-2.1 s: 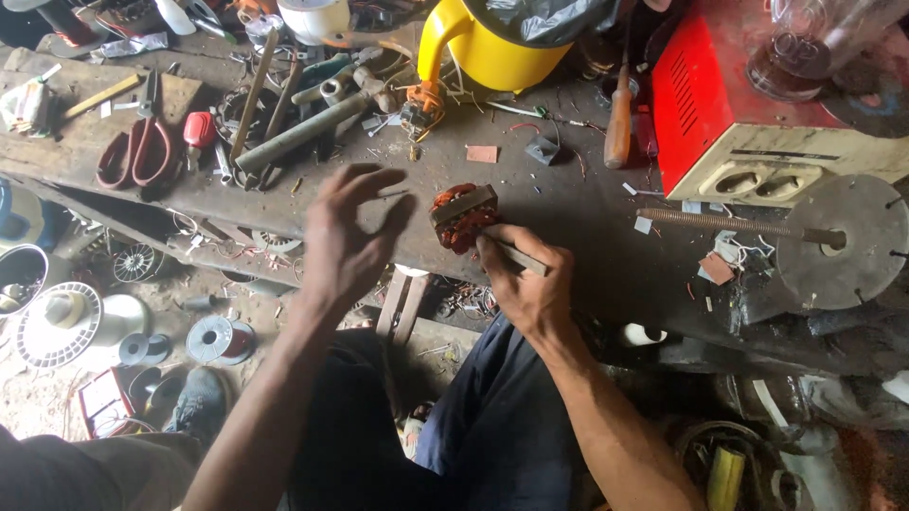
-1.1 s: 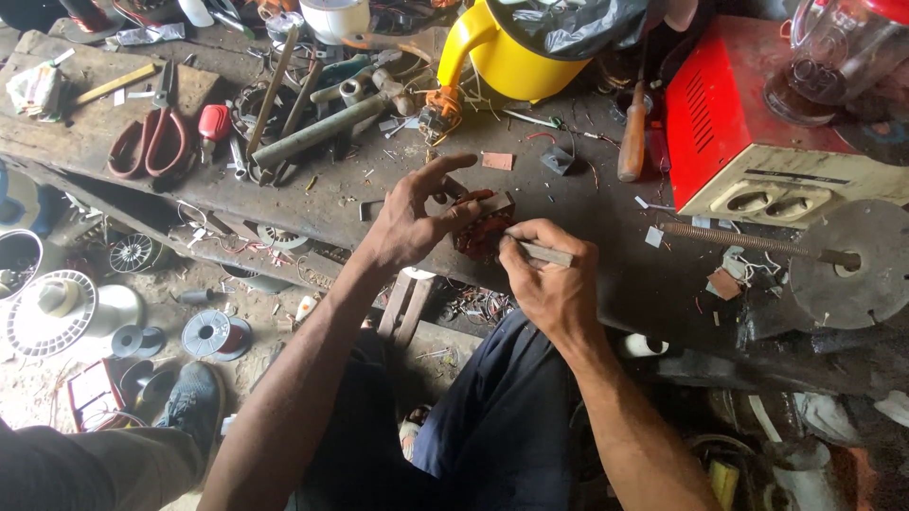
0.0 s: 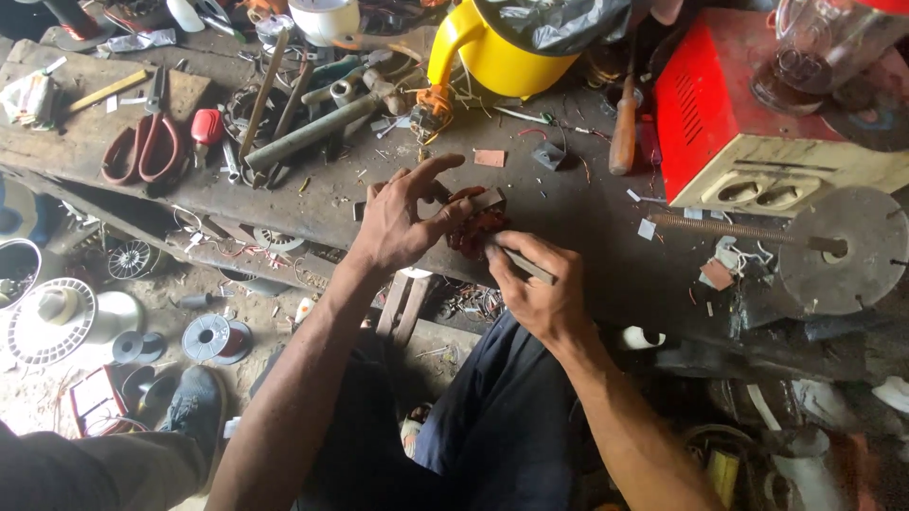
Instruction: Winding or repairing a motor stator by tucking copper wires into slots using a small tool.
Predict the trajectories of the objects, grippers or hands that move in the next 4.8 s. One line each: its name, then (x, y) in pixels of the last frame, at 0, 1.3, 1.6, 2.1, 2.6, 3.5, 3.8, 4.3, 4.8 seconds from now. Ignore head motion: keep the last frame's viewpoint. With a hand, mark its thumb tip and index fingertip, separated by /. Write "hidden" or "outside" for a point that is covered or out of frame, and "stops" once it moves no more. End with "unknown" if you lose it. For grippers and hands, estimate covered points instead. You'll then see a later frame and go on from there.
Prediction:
flat metal blade tool: (524, 263) (551, 259) (553, 258) (524, 280) (540, 267) (525, 260) (521, 275) (514, 269) (539, 266)
left hand: (472, 205)/(460, 161) (479, 194)/(462, 155) (480, 193)/(460, 150) (477, 200)/(474, 173) (476, 203)/(475, 174) (474, 210)/(465, 144) (476, 206)/(458, 141) (469, 202)/(451, 154) (476, 202)/(475, 175)
right hand: (490, 245)/(494, 244) (509, 242)/(513, 237) (508, 240)/(512, 237) (490, 259)/(489, 253) (499, 250)/(504, 245) (493, 248)/(495, 244) (496, 258)/(494, 258) (482, 248)/(480, 249) (502, 246)/(505, 245)

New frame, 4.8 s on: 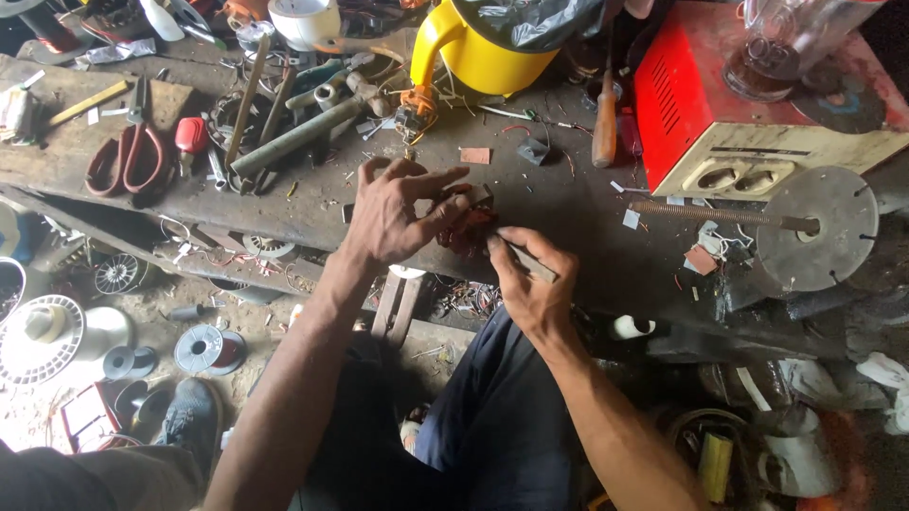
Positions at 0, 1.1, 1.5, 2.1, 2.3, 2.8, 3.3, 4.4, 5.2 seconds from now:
flat metal blade tool: (527, 260) (513, 276) (506, 264) (529, 257) (521, 254) (510, 271) (514, 280) (495, 267) (518, 261)
right hand: (490, 242)/(492, 241) (483, 256)/(481, 254) (476, 248)/(475, 247) (487, 239)/(487, 240) (484, 242)/(484, 243) (481, 254)/(479, 259) (484, 259)/(482, 262) (468, 256)/(468, 254) (483, 244)/(486, 243)

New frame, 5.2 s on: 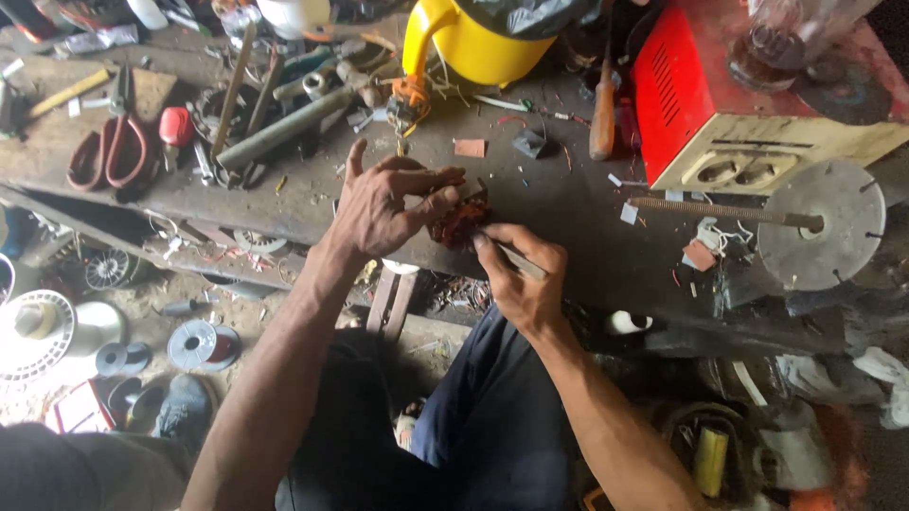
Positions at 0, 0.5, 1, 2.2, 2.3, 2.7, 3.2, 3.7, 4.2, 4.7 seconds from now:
flat metal blade tool: (514, 257) (516, 256) (516, 262) (505, 256) (503, 257) (517, 261) (501, 280) (508, 260) (507, 280) (513, 267)
left hand: (461, 188)/(459, 174) (459, 187)/(459, 172) (460, 191)/(457, 174) (433, 172)/(427, 184) (429, 192)/(436, 183) stops
right hand: (479, 239)/(482, 238) (477, 237)/(479, 238) (485, 240)/(479, 235) (471, 241)/(473, 240) (472, 242)/(472, 240) (483, 240)/(482, 236) (471, 261)/(469, 257) (477, 240)/(477, 239) (480, 261)/(477, 257) (480, 248)/(480, 246)

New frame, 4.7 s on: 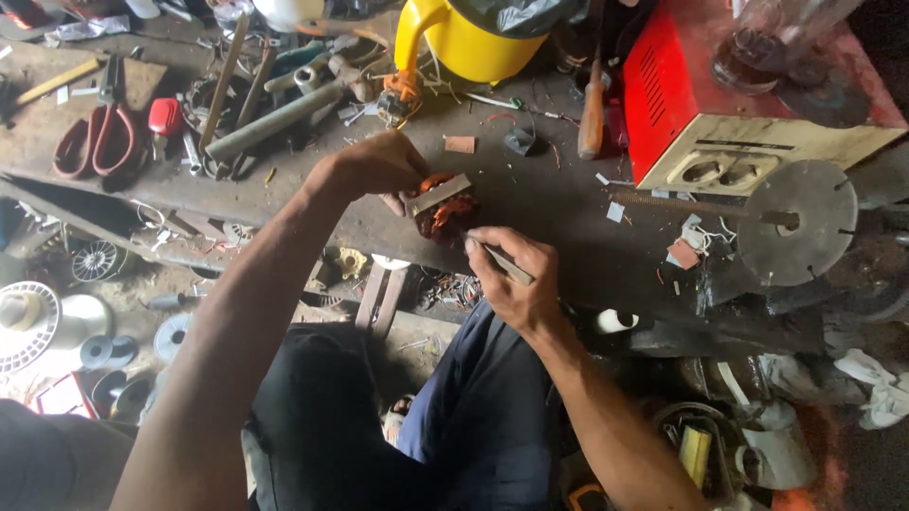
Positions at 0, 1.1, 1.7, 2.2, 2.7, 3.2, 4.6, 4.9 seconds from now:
flat metal blade tool: (501, 261) (461, 274) (458, 276) (549, 275) (484, 262) (503, 244) hidden (459, 262)
right hand: (469, 242)/(469, 240) (466, 272)/(460, 243) (463, 261)/(452, 237) (533, 257)/(510, 262) (452, 240)/(447, 235) (468, 229)/(469, 224) (494, 247)/(472, 239) (452, 254)/(447, 232)

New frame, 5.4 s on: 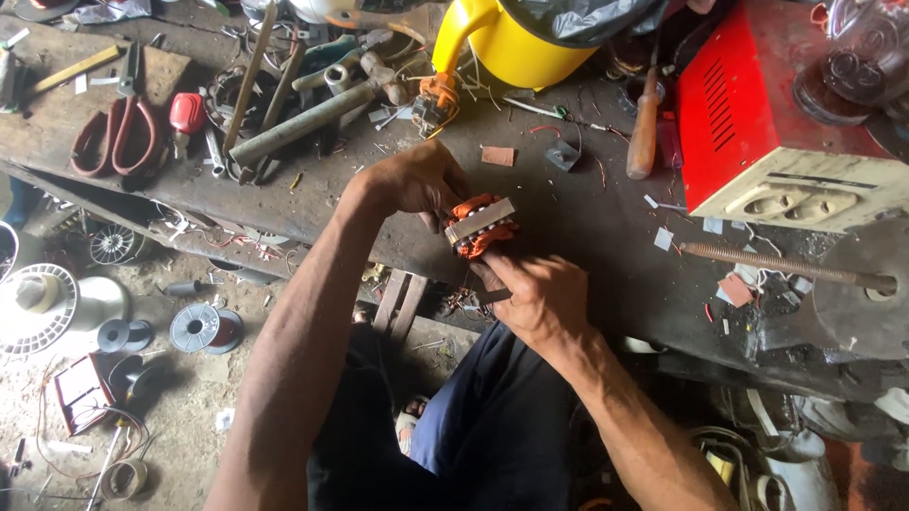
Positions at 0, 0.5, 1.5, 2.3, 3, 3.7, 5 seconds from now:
flat metal blade tool: (494, 295) (516, 382) hidden hidden hidden hidden hidden
small gray paper square: (663, 238) (663, 238) (663, 238) (526, 334) (505, 341) (521, 355) (524, 367)
left hand: (463, 216)/(475, 197) (430, 184)/(428, 173) (479, 308)/(476, 302) (505, 374)/(509, 355) (509, 357)/(495, 358) (524, 392)/(525, 358) (530, 395)/(529, 380)
right hand: (486, 277)/(488, 264) (510, 330)/(501, 311) (612, 304)/(635, 282) (533, 348)/(536, 339) (507, 357)/(508, 343) (520, 368)/(521, 357) (510, 367)/(523, 362)

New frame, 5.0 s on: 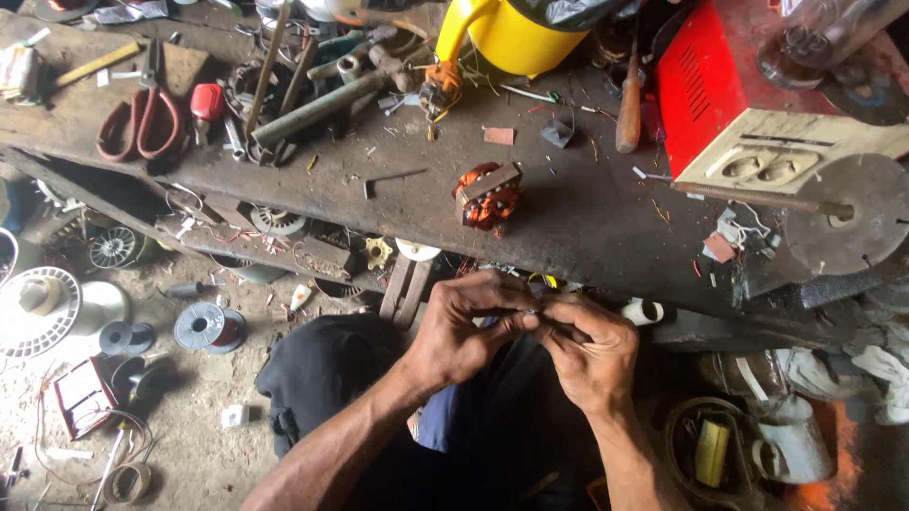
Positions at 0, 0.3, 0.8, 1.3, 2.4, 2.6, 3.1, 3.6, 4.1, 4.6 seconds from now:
small gray paper square: (535, 314) (531, 305) (518, 279) hidden hidden hidden hidden hidden hidden hidden
left hand: (546, 321)/(544, 309) (538, 314)/(526, 304) (518, 272)/(513, 276) (469, 193)/(475, 181) (469, 197)/(478, 186) stops
right hand: (522, 315)/(534, 310) (529, 308)/(527, 300) (526, 283)/(522, 278) (508, 217)/(503, 219) (500, 222)/(505, 230) (501, 223)/(505, 229) (500, 223)/(499, 226) (508, 227)/(491, 225) (507, 229)/(511, 234) (507, 223)/(518, 230)

